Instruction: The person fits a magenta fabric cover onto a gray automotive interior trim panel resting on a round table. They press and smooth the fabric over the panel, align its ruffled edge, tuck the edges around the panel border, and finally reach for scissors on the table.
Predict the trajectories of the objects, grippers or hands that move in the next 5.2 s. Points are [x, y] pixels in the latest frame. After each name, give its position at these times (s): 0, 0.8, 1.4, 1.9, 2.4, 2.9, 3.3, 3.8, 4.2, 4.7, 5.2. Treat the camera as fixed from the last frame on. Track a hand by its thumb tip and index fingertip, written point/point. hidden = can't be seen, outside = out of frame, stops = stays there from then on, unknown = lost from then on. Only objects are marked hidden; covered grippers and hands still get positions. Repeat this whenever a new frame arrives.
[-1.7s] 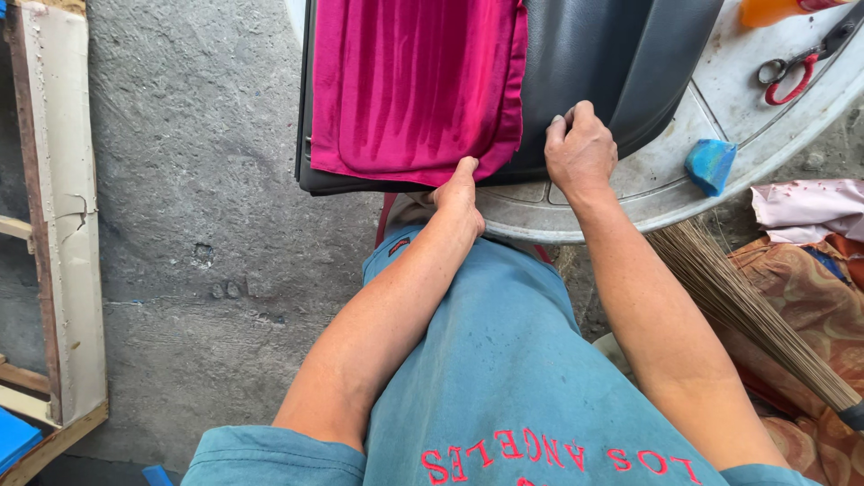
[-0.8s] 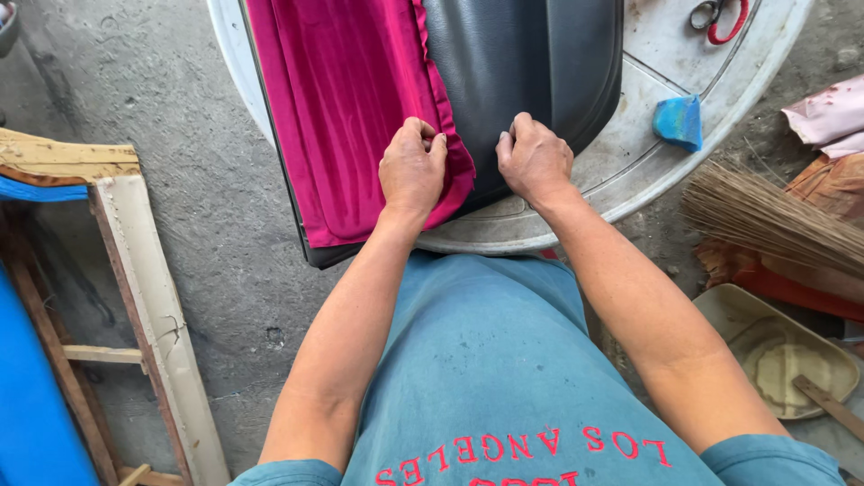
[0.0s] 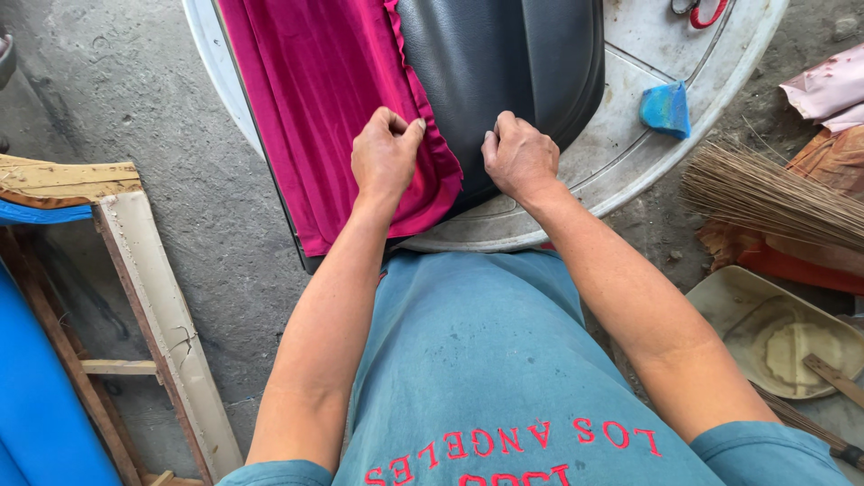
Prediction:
magenta fabric cover: [333, 115] [338, 108] [348, 95] [353, 110] [337, 99] [322, 74] [317, 70] [319, 73] [319, 72] [325, 78] [331, 86]
left hand: [421, 121]/[401, 135] [438, 166]/[424, 170] [453, 167]/[438, 167] [460, 172]/[445, 169] [442, 150]/[445, 130] [444, 161]/[429, 166] [431, 166]/[430, 172] [428, 165]/[426, 169] [424, 166]/[422, 172] [428, 166]/[425, 169] [428, 165]/[427, 166]
right hand: [489, 135]/[500, 137] [491, 130]/[504, 133] [506, 127]/[519, 132] [497, 150]/[506, 145] [467, 182]/[477, 180] [444, 196]/[445, 191] [443, 197]/[445, 192] [442, 197]/[448, 182] [452, 168]/[459, 166] [441, 142]/[450, 140] [432, 102]/[443, 99]

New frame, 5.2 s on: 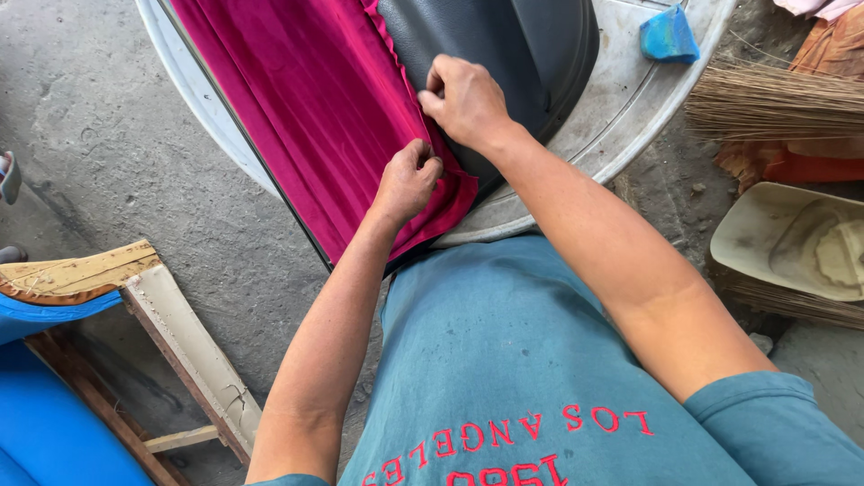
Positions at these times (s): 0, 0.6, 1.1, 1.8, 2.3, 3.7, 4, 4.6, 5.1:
magenta fabric cover: [321, 108] [324, 115] [323, 101] [322, 90] [321, 89] [318, 109] [327, 123] [368, 153] [366, 150]
left hand: [436, 161]/[435, 162] [460, 186]/[464, 154] [460, 203]/[462, 176] [468, 202]/[467, 176] [465, 204]/[466, 180] [462, 205]/[461, 178] [456, 208]/[456, 184] [369, 253]/[362, 242] [450, 238]/[423, 214]
right hand: [425, 96]/[436, 90] [471, 151]/[481, 150] [464, 147]/[478, 147] [471, 147]/[484, 149] [471, 147]/[485, 149] [468, 149]/[479, 150] [470, 147]/[482, 149] [478, 142]/[490, 142] [477, 143]/[486, 141]

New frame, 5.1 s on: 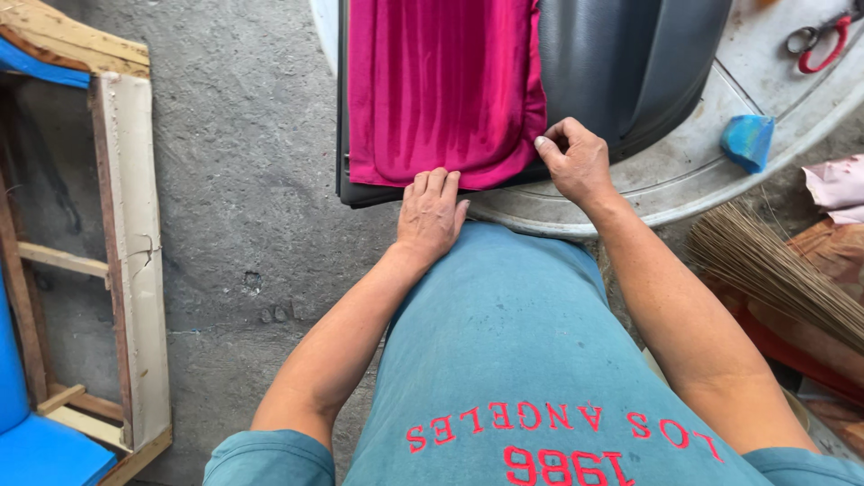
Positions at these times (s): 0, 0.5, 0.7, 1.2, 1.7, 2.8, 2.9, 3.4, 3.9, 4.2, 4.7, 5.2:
magenta fabric cover: [443, 84] [446, 79] [447, 71] [450, 51] [471, 32] [489, 15] [487, 17] [481, 27] [458, 27] [451, 25] outside [434, 4]
left hand: [466, 207]/[456, 172] [442, 200]/[421, 173] [393, 172]/[389, 163] [390, 120]/[374, 95] outside outside outside outside outside outside outside [285, 289]/[281, 281]
right hand: [539, 139]/[547, 142] [536, 133]/[544, 137] [536, 133]/[545, 135] [539, 138]/[549, 140] [563, 146]/[559, 152] [571, 165]/[566, 174] [570, 164]/[565, 173] [572, 163]/[566, 175] [566, 163]/[559, 176] [563, 158]/[557, 173] [684, 199]/[690, 203] [819, 49]/[846, 39]

